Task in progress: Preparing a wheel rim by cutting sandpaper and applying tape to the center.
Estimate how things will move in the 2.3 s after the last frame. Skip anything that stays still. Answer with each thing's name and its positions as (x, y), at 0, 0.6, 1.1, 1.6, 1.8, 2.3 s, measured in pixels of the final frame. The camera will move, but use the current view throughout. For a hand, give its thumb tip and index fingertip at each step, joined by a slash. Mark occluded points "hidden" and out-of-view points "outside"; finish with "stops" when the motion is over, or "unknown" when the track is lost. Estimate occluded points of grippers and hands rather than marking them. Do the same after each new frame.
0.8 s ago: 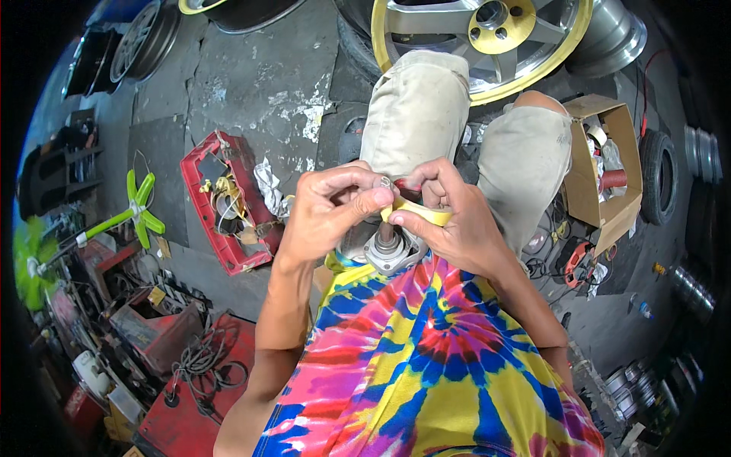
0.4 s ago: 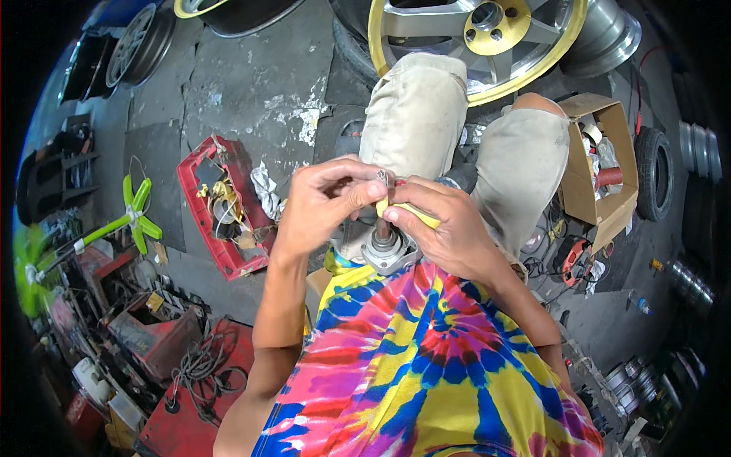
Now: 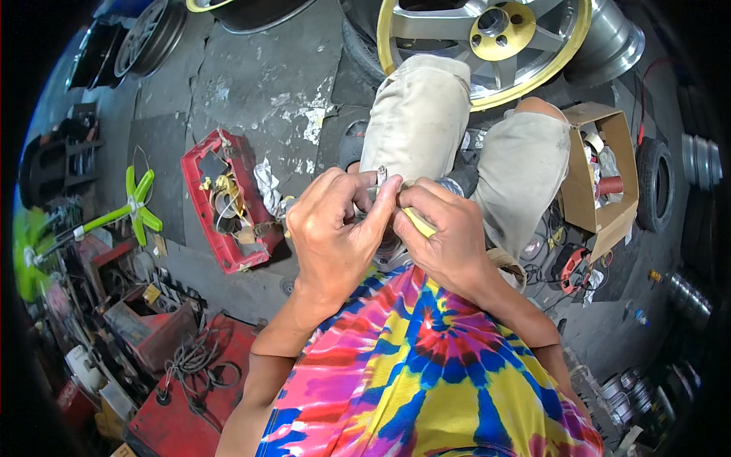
yellow tape strip: (418, 222) (412, 214) (423, 219) (407, 213) (394, 212) (405, 207)
left hand: (387, 186)/(373, 179) (387, 194)/(394, 190) (391, 195)/(381, 190) (380, 187)/(375, 188) (367, 184)/(358, 181) (379, 185)/(387, 188)
right hand: (395, 213)/(400, 201) (389, 221)/(389, 218) (397, 212)/(397, 209) (381, 210)/(387, 206) (372, 207)/(380, 203) (382, 211)/(384, 207)

